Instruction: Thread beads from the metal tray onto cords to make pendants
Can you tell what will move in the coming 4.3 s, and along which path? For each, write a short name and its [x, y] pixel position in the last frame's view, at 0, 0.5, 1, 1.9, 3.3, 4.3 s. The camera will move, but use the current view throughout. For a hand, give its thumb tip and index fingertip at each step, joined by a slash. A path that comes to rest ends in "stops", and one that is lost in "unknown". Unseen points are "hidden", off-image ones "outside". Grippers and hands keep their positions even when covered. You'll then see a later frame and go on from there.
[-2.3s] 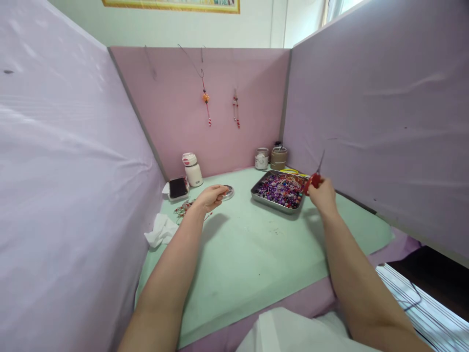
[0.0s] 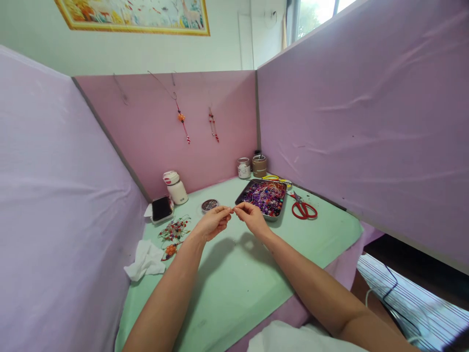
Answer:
thin beading cord: [233, 209] [232, 210] [231, 211] [229, 213] [222, 209] hidden
left hand: [234, 209]/[231, 213] [233, 210]/[230, 212] [233, 211]/[230, 213] [232, 212]/[227, 214] [224, 208]/[221, 211] [177, 201]/[169, 201]
right hand: [235, 208]/[235, 212] [234, 209]/[235, 212] [242, 201]/[240, 201] [248, 204]/[240, 204] [231, 205]/[228, 205] [226, 230]/[225, 232]

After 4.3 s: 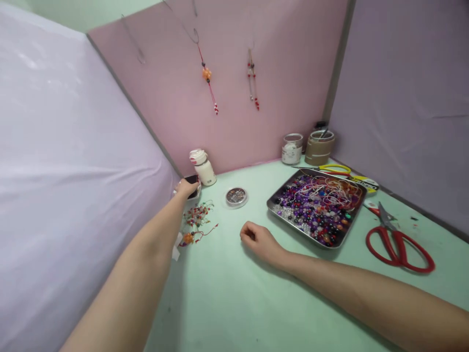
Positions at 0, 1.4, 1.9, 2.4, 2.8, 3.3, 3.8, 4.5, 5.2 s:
thin beading cord: hidden hidden hidden hidden [247, 222] [251, 226] [252, 228] [255, 230] [257, 231]
left hand: [200, 184]/[192, 183] [186, 187]/[187, 192] [187, 187]/[188, 191] unknown
right hand: [245, 238]/[244, 240] [243, 241]/[241, 245] [243, 243]/[242, 246] [240, 238]/[239, 242] [248, 224]/[249, 223] [252, 226]/[255, 227] [260, 226]/[264, 229] [300, 207]/[298, 209] [287, 209]/[283, 207]

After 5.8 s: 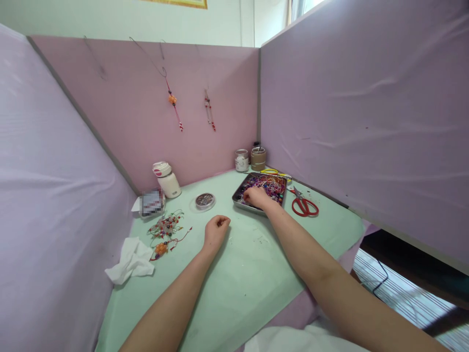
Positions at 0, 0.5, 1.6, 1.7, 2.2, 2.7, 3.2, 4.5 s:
left hand: [228, 221]/[229, 222] [228, 222]/[229, 223] [224, 217]/[226, 218] [224, 216]/[225, 218] [223, 216]/[224, 217] [221, 215]/[222, 216] [222, 216]/[224, 217] [226, 218]/[227, 220]
right hand: [249, 199]/[245, 201] [247, 202]/[245, 203] [230, 212]/[231, 209] [229, 212]/[231, 209] [230, 212]/[232, 211] [229, 214]/[231, 211] [229, 214]/[230, 211] [227, 216]/[228, 215]

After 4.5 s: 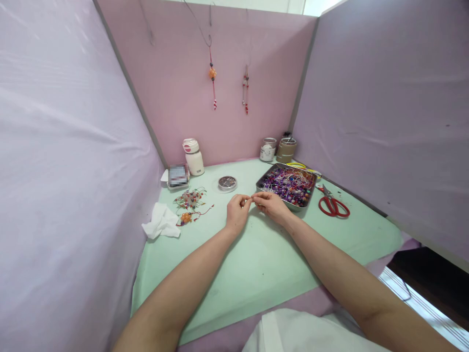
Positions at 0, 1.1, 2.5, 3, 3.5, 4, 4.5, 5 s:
left hand: [251, 199]/[251, 202] [242, 189]/[252, 198] [253, 200]/[252, 203] [249, 198]/[248, 200] stops
right hand: [253, 198]/[253, 198] [257, 194]/[255, 198] [270, 187]/[268, 189] [260, 195]/[257, 194] [258, 197]/[259, 195] stops

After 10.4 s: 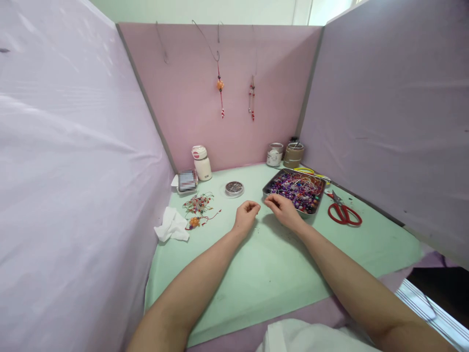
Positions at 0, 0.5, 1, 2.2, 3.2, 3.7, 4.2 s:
right hand: [267, 201]/[267, 204] [283, 191]/[280, 191] [278, 191]/[276, 192] [266, 200]/[266, 196] [264, 202]/[265, 200] stops

